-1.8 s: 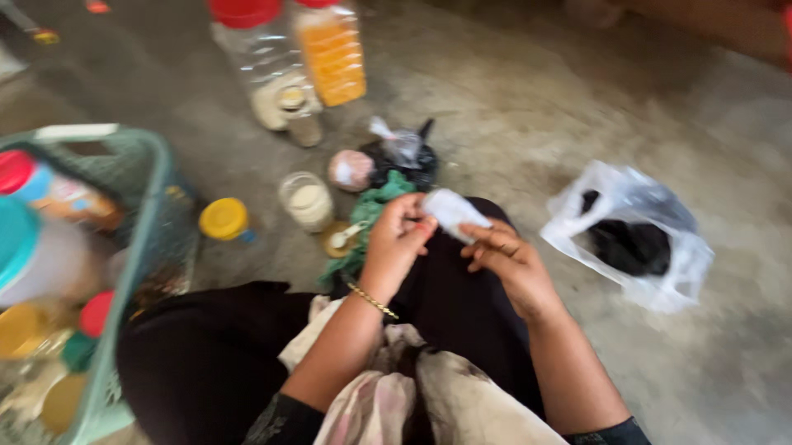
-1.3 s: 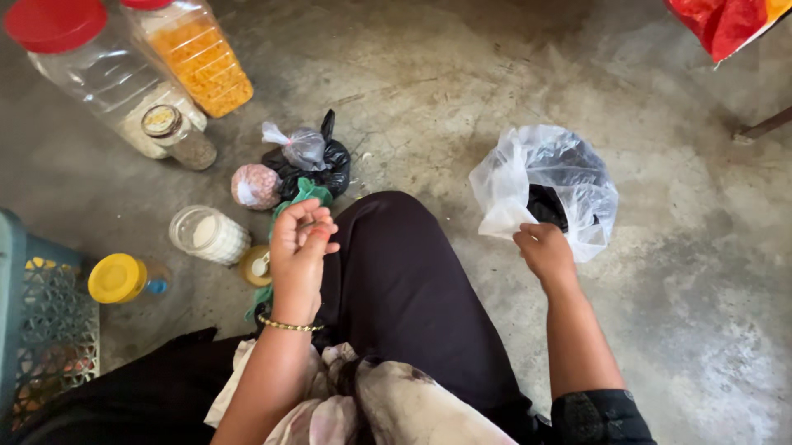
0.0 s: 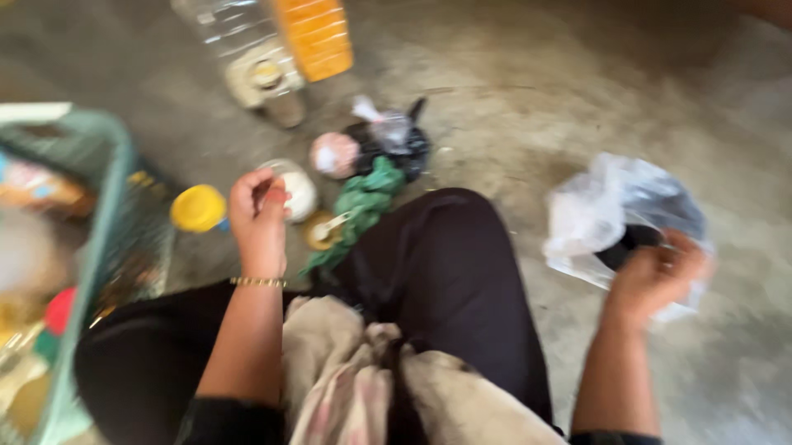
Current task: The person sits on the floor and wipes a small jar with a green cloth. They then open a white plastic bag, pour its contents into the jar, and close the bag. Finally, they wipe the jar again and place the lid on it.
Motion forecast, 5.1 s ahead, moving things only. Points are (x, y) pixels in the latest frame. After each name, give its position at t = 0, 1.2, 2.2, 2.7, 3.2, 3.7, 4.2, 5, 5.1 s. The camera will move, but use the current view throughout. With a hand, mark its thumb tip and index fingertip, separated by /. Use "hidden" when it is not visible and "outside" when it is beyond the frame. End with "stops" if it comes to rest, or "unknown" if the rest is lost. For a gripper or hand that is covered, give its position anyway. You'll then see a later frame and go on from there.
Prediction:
small ribbed glass jar of white powder: (293, 193) (298, 183) (246, 234) (263, 246) (263, 244) (240, 238) (237, 211) (248, 195) (248, 195)
small white plastic spoon: (328, 227) (331, 234) (250, 251) (280, 250) (236, 244) hidden hidden hidden hidden
left hand: (280, 187)/(270, 175) (318, 205)/(281, 175) (274, 251)/(192, 215) (282, 269)/(215, 229) (290, 279)/(231, 226) (272, 268)/(226, 230) (273, 230)/(227, 214) (335, 221)/(286, 226) (353, 251)/(314, 208)
right hand: (661, 244)/(672, 234) (344, 228)/(347, 222) (277, 262)/(278, 246) (295, 242)/(295, 252) (267, 249)/(265, 238) (295, 208)/(293, 195) (335, 247)/(336, 241) (361, 206)/(371, 191) (358, 194)/(366, 181)

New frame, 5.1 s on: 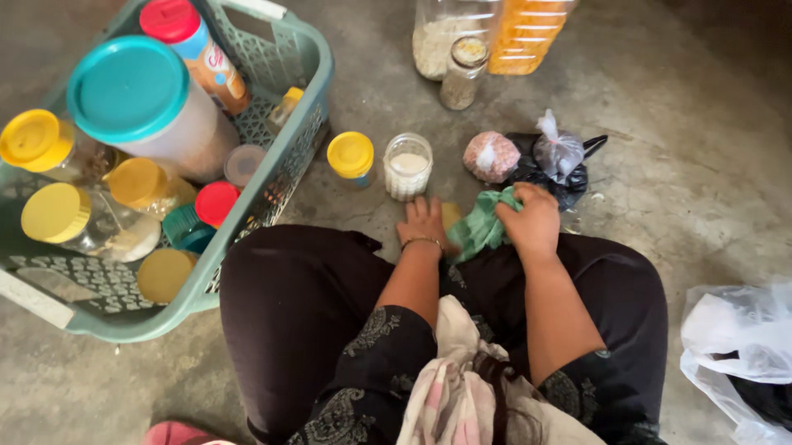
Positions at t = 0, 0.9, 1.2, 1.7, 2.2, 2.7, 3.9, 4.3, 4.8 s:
tan jar lid: (449, 216) (470, 194) (470, 205) (454, 227) (446, 232) (442, 228) (475, 258) (486, 246) (489, 251)
green cloth: (483, 222) (541, 216) (504, 219) (483, 254) (459, 246) (460, 254) (477, 247) (494, 246) (489, 224)
left hand: (457, 254)/(432, 197) (460, 184)/(462, 189) (451, 214)/(449, 215) (430, 219)/(439, 221) (426, 214)/(433, 221) (417, 215)/(425, 214) (466, 255)/(465, 252) (465, 251)/(467, 252) (469, 262)/(473, 248)
right hand: (499, 206)/(511, 195) (583, 190)/(590, 195) (479, 242)/(480, 224) (464, 256)/(448, 234) (464, 249)/(446, 222) (477, 250)/(467, 224) (505, 252)/(489, 225) (493, 240)/(482, 217) (503, 235)/(490, 214)

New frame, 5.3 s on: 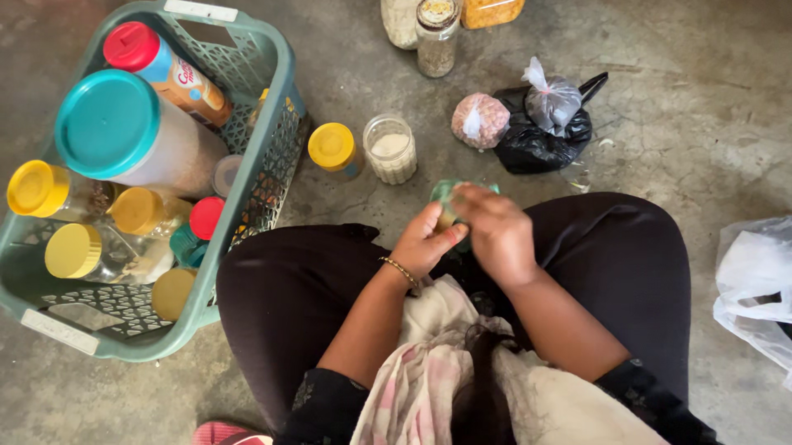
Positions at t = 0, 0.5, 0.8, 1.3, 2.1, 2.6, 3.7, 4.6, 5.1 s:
tan jar lid: (445, 218) (445, 212) (453, 208) (448, 214) (458, 220) (454, 218) (462, 215) (459, 208) (428, 201)
green cloth: (453, 198) (453, 185) (465, 214) (452, 207) (453, 203) (466, 194) (452, 208) (470, 238) (448, 207)
left hand: (467, 230)/(466, 210) (461, 228)/(461, 199) (459, 231)/(456, 205) (464, 229)/(462, 205) (461, 230)/(470, 214) (462, 223)/(452, 234) (457, 231)/(467, 216) (445, 221)/(458, 204) (395, 188)/(424, 181)
right hand: (479, 216)/(456, 201) (478, 217)/(459, 197) (488, 210)/(469, 178) (485, 218)/(461, 189) (491, 213)/(465, 187) (480, 214)/(458, 194) (487, 214)/(466, 185) (472, 221)/(459, 207) (470, 220)/(453, 192)

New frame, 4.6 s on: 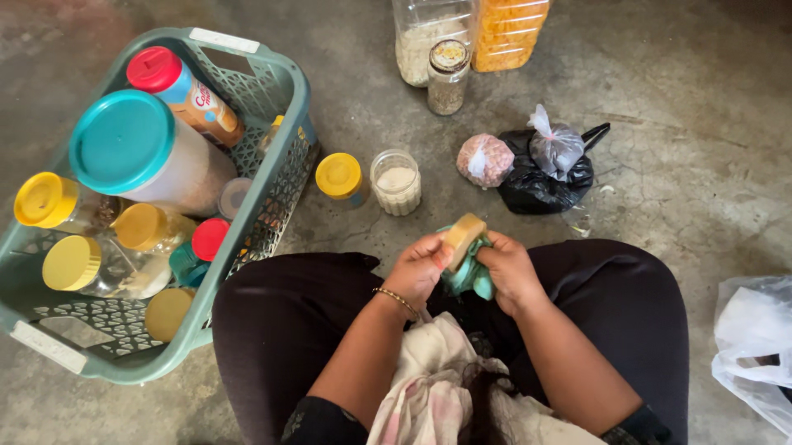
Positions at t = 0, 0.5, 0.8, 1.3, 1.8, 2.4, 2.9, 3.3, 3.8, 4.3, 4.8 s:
tan jar lid: (462, 240) (431, 231) (419, 227) (439, 246) (432, 255) (426, 252) (428, 241) (424, 237) (425, 240) (427, 244) (428, 247)
green cloth: (470, 269) (452, 239) (463, 251) (479, 249) (418, 278) (458, 272) (435, 262) (426, 265) (425, 265) (415, 287) (430, 292)
left hand: (447, 252)/(460, 235) (399, 217)/(427, 211) (376, 216)/(424, 206) (407, 229)/(442, 211) (408, 231)/(448, 227) (389, 232)/(432, 220) (404, 228)/(446, 224) (397, 225)/(439, 219) (402, 226)/(440, 220) (396, 227)/(437, 218) (396, 225)/(436, 214)
right hand: (473, 253)/(461, 239) (472, 253)/(457, 225) (487, 245)/(476, 221) (485, 249)/(483, 233) (429, 301)/(419, 263) (458, 270)/(451, 243) (444, 303)/(411, 267) (445, 299)/(420, 265) (434, 291)/(423, 251) (447, 299)/(414, 269) (457, 285)/(431, 254)

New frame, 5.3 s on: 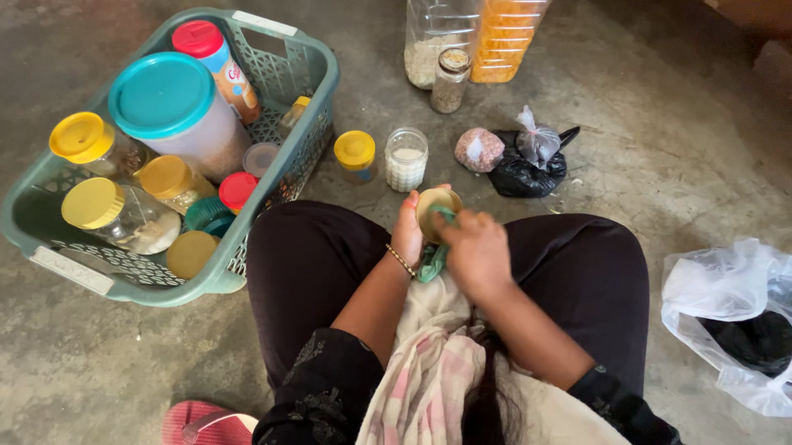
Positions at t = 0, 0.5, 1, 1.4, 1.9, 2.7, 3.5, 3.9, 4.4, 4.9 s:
tan jar lid: (437, 211) (438, 210) (441, 219) (439, 218) (444, 216) (444, 209) (440, 221) (448, 223) (454, 241) (465, 222)
green cloth: (436, 247) (431, 246) (443, 250) (444, 249) (446, 252) (444, 231) (446, 252) (466, 227) (456, 235) (471, 231)
left hand: (412, 191)/(449, 188) (413, 194)/(449, 192) (420, 195)/(453, 195) (419, 194)/(446, 189) (422, 194)/(450, 188) (424, 195)/(457, 197) (420, 197)/(449, 197) (428, 195)/(455, 212) (448, 207)/(464, 216) (462, 209)/(474, 213)
right hand: (456, 241)/(436, 219) (450, 242)/(425, 219) (461, 239)/(440, 211) (469, 233)/(454, 211) (471, 245)/(452, 223) (455, 248)/(430, 224) (470, 245)/(452, 220) (486, 222)/(479, 194) (471, 222)/(468, 207) (490, 208)/(487, 197)

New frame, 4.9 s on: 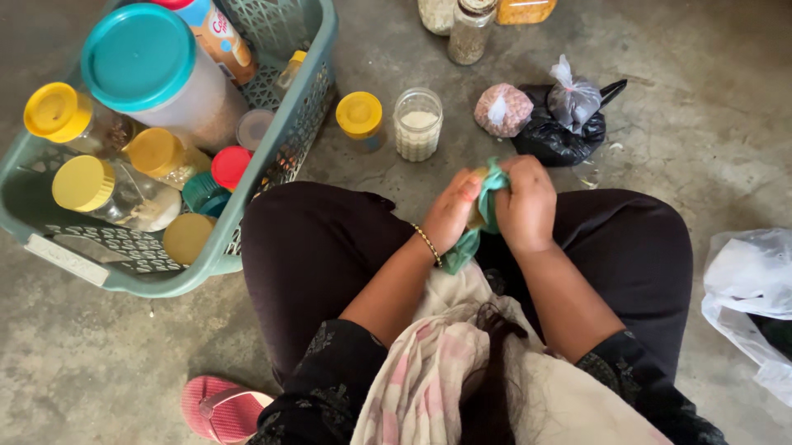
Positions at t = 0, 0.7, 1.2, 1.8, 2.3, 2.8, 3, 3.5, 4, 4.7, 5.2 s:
tan jar lid: (476, 198) (470, 211) (476, 190) (499, 191) (484, 188) (453, 190) (444, 181) (451, 188) (411, 107) (412, 115) (416, 114)
green cloth: (483, 210) (476, 211) (479, 210) (471, 221) (496, 179) (482, 189) (474, 188) (460, 218) (468, 200) stops
left hand: (473, 184)/(488, 186) (469, 176)/(485, 192) (464, 187)/(477, 186) (477, 202)/(486, 185) (490, 206)/(471, 166) (423, 168)/(458, 157) (419, 172)/(458, 165) (431, 173)/(446, 156) (440, 128)/(419, 82) (439, 148)/(369, 102) (441, 142)/(382, 116)
right hand: (505, 183)/(502, 171) (491, 182)/(492, 175) (498, 186)/(502, 172) (491, 184)/(495, 170) (490, 185)/(487, 177) (496, 189)/(490, 174) (460, 226)/(440, 205) (487, 201)/(471, 197) (512, 169)/(496, 163) stops

